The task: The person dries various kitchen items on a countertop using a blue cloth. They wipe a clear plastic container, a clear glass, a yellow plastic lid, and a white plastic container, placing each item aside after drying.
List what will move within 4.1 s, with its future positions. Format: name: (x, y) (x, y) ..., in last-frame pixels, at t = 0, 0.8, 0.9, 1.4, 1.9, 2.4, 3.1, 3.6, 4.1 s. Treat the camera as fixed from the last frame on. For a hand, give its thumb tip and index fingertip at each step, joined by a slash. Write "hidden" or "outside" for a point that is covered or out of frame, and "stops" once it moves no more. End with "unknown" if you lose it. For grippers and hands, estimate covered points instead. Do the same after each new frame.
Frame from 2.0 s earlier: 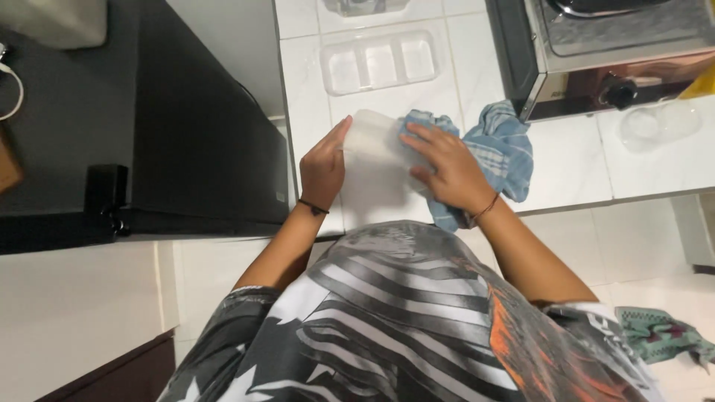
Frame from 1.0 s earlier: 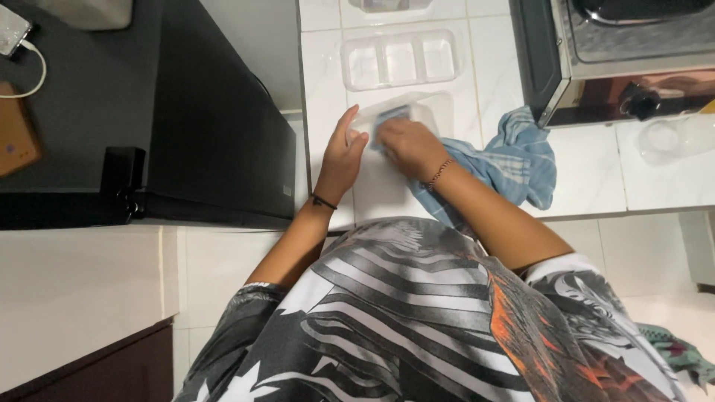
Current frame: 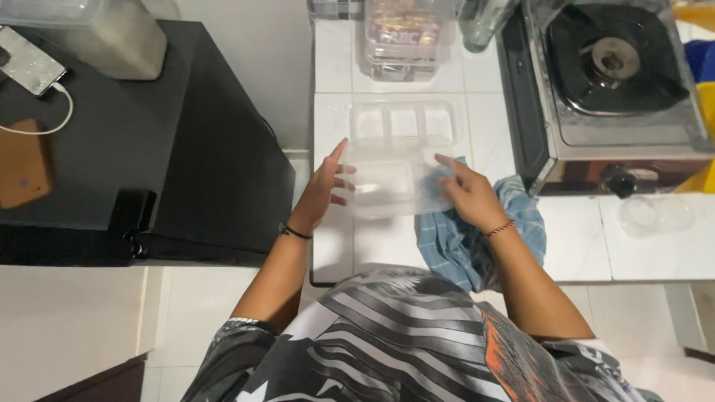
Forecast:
blue striped cloth: (478, 234) (478, 234) (478, 234) (478, 234) (478, 234) (478, 234) (478, 234) (481, 229) (438, 233)
clear rectangular plastic container: (397, 179) (430, 126) (428, 117) (397, 154) (382, 170) (429, 113) (433, 146) stops
left hand: (330, 156)/(346, 142) (374, 59)/(367, 42) (370, 61)/(368, 44) (353, 61)/(355, 37) (316, 182)/(317, 157) (352, 132)/(351, 119) (358, 154)/(350, 130) (433, 255)/(427, 212) (464, 264)/(439, 222)
right hand: (442, 182)/(439, 156) (477, 141)/(465, 122) (476, 135)/(465, 117) (446, 160)/(441, 139) (420, 169)/(420, 158) (471, 111)/(471, 94) (476, 169)/(492, 163) (461, 251)/(460, 227) (685, 239)/(684, 232)

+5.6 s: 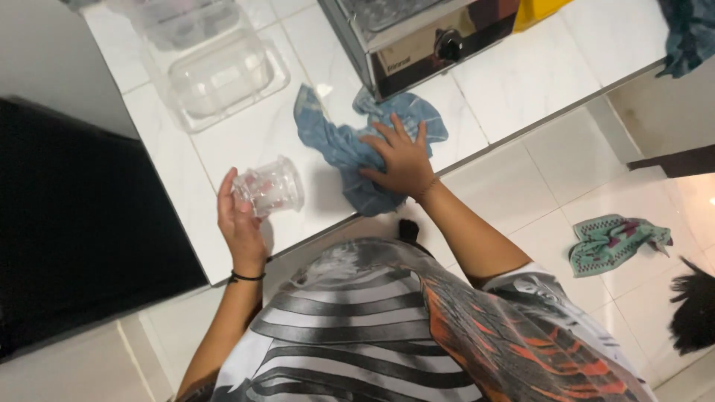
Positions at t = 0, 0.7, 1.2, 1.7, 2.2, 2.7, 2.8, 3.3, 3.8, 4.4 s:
blue striped cloth: (369, 145) (475, 90) (396, 107) (378, 131) (354, 134) (349, 129) (353, 133) (372, 111) (405, 88) (358, 115)
small clear plastic cup: (268, 188) (259, 171) (256, 163) (293, 142) (282, 153) (261, 120) (261, 123) (292, 101) (338, 58) (271, 110)
left hand: (245, 198)/(234, 170) (232, 183)/(235, 156) (214, 170)/(233, 145) (271, 143)/(275, 127) (263, 141)/(270, 127) (248, 124)/(242, 105) (249, 128)/(237, 102) (286, 118)/(262, 84) (306, 143)/(267, 89) (251, 105)/(249, 94)
right hand: (364, 172)/(364, 137) (476, 104)/(487, 82) (387, 104)/(389, 80) (302, 148)/(310, 132) (298, 190)/(252, 154) (288, 154)/(263, 130) (293, 146)/(268, 122) (323, 110)/(297, 114) (360, 82)/(333, 67) (298, 147)/(263, 117)

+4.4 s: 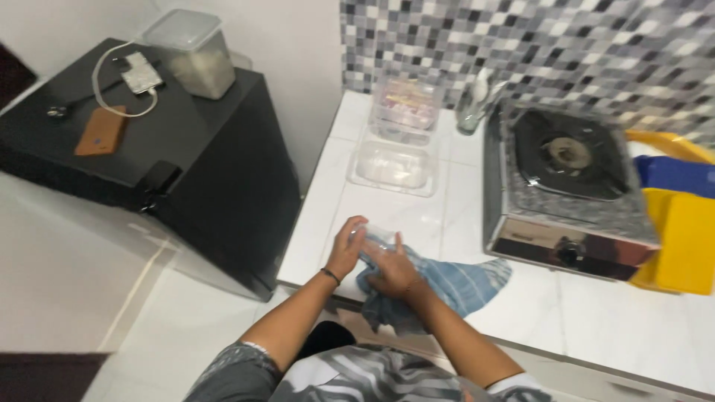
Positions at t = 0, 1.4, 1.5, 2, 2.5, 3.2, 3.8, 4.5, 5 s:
blue striped cloth: (433, 285) (424, 305) (419, 305) (424, 302) (441, 300) (418, 290) (390, 298) (423, 258) (418, 279)
small clear plastic cup: (374, 242) (368, 263) (366, 252) (363, 252) (363, 249) (364, 259) (365, 265) (361, 262) (359, 273)
left hand: (363, 231)/(365, 223) (360, 240)/(361, 240) (361, 250)/(360, 233) (352, 243)/(354, 231) (344, 236)/(352, 234) (343, 245)/(358, 245) (345, 246)/(360, 249) (330, 247)/(351, 246) (346, 252)/(356, 255)
right hand: (372, 277)/(364, 243) (368, 289)/(359, 260) (369, 279)/(365, 255) (372, 282)/(361, 255) (391, 285)/(386, 258) (369, 262)/(361, 253) (380, 260)/(366, 254) (417, 255)/(418, 241) (368, 299)/(350, 273)

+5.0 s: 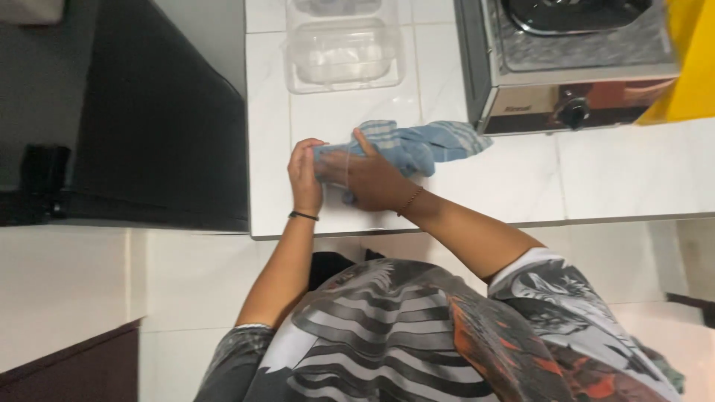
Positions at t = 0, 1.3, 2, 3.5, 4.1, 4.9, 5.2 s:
blue striped cloth: (400, 151) (422, 164) (428, 163) (400, 153) (391, 158) (402, 158) (403, 158)
small clear plastic cup: (332, 165) (350, 155) (353, 152) (343, 103) (339, 103) (339, 93) (337, 92)
left hand: (308, 148)/(322, 145) (352, 152)/(336, 135) (366, 178)/(360, 118) (325, 107)/(335, 72) (323, 104)/(327, 73) (305, 79)/(339, 82) (307, 85)/(340, 81)
right hand: (351, 190)/(320, 171) (357, 184)/(338, 156) (374, 180)/(362, 157) (354, 152)/(366, 115) (340, 171)/(349, 134) (356, 163)/(349, 155) (353, 170)/(334, 150)

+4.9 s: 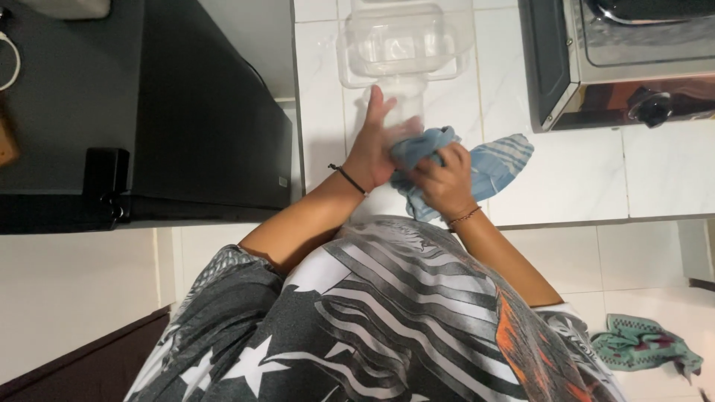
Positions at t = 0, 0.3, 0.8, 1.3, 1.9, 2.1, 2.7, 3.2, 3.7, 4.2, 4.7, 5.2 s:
blue striped cloth: (458, 170) (461, 169) (472, 159) (464, 169) (443, 178) (442, 183) (442, 185) (439, 189) (466, 154) (434, 162) (447, 174) (452, 175)
small clear plastic cup: (399, 108) (396, 107) (415, 143) (393, 164) (376, 158) (380, 169) (383, 168) (388, 166) (383, 135) (382, 102) (374, 107) (415, 143)
left hand: (373, 92)/(395, 99) (374, 97)/(396, 99) (417, 178)/(418, 112) (398, 190)/(411, 143) (368, 148)/(368, 138) (355, 142)/(368, 149) (355, 130)/(375, 142) (378, 151)/(379, 156) (382, 119)/(375, 94) (363, 89)/(382, 93) (359, 93)/(364, 89) (424, 180)/(433, 98)
right hand: (411, 173)/(407, 164) (409, 178)/(395, 158) (459, 146)/(473, 130) (413, 217)/(394, 174) (384, 186)/(376, 144) (383, 202)/(364, 154) (381, 195)/(364, 157) (399, 196)/(384, 175) (501, 122)/(493, 112) (393, 176)/(390, 152) (422, 176)/(409, 157) (429, 154)/(433, 134)

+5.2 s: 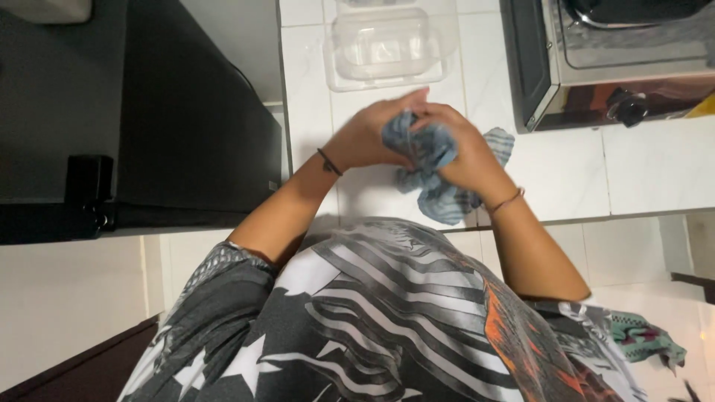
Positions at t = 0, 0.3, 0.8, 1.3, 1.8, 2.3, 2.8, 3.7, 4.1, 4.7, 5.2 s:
blue striped cloth: (441, 165) (444, 151) (435, 165) (438, 173) (425, 186) (422, 189) (424, 192) (417, 147) (439, 170) (429, 184) (432, 193)
small clear plastic cup: (404, 132) (399, 134) (380, 147) (382, 152) (388, 153) (386, 151) (386, 156) (386, 140) (386, 132) outside (471, 11)
left hand: (414, 170)/(422, 85) (409, 170)/(417, 96) (376, 140)/(377, 119) (359, 122)/(375, 131) (371, 138)/(376, 127) (368, 142)/(371, 123) (371, 130)/(380, 129) (353, 99)/(393, 109) (363, 122)/(375, 102) (410, 202)/(433, 171) (406, 205)/(435, 175)
right hand: (419, 144)/(423, 123) (428, 123)/(452, 114) (401, 194)/(406, 169) (380, 193)/(382, 166) (381, 187)/(379, 145) (381, 191)/(379, 144) (378, 192)/(377, 142) (401, 178)/(383, 164) (407, 174)/(410, 134) (493, 6)/(497, 5) (460, 56)/(468, 21)

